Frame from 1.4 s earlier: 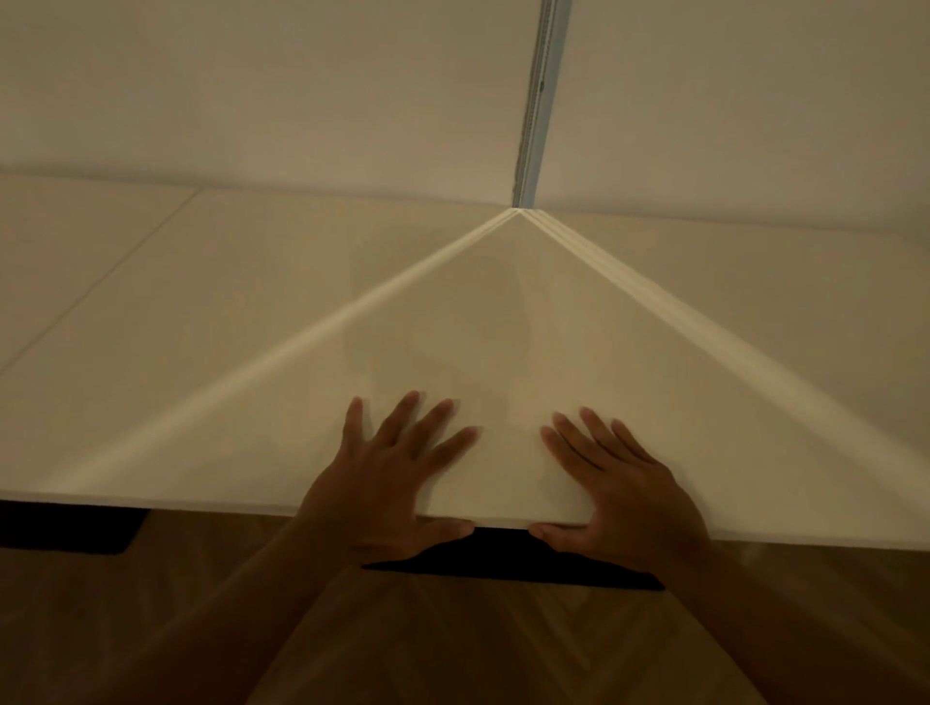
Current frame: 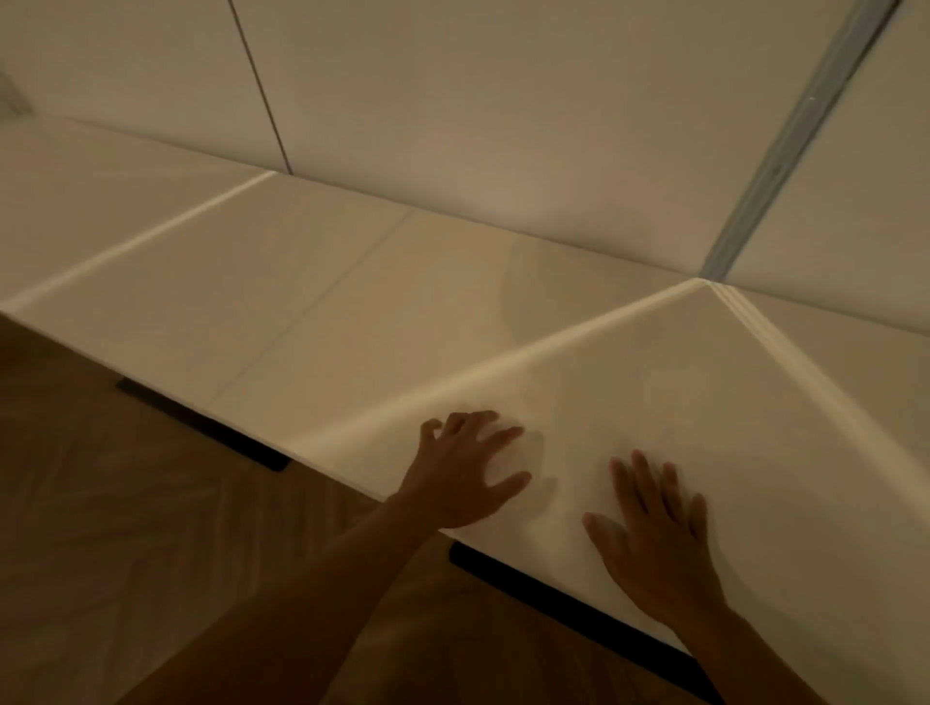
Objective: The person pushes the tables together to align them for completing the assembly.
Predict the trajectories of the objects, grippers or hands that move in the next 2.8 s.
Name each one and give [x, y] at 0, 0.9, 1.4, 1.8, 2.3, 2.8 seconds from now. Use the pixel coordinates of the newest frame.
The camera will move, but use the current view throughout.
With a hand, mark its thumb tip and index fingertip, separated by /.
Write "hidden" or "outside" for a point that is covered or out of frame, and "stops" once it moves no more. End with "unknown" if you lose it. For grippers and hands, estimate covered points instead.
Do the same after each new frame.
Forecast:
white table: [174, 254] [174, 254] [174, 254] [272, 231] [280, 231] [274, 223]
white table: [610, 422] [610, 422] [610, 422] [483, 266] stops
left hand: [527, 472]/[519, 422] [351, 268]/[354, 258] [405, 224]/[412, 211] [407, 201]/[407, 212] [413, 207]/[414, 218] [418, 203]/[426, 216]
right hand: [593, 515]/[614, 463] [370, 271]/[385, 251] [410, 230]/[430, 217] [425, 221]/[433, 220] [426, 220]/[432, 221] [417, 215]/[428, 216]

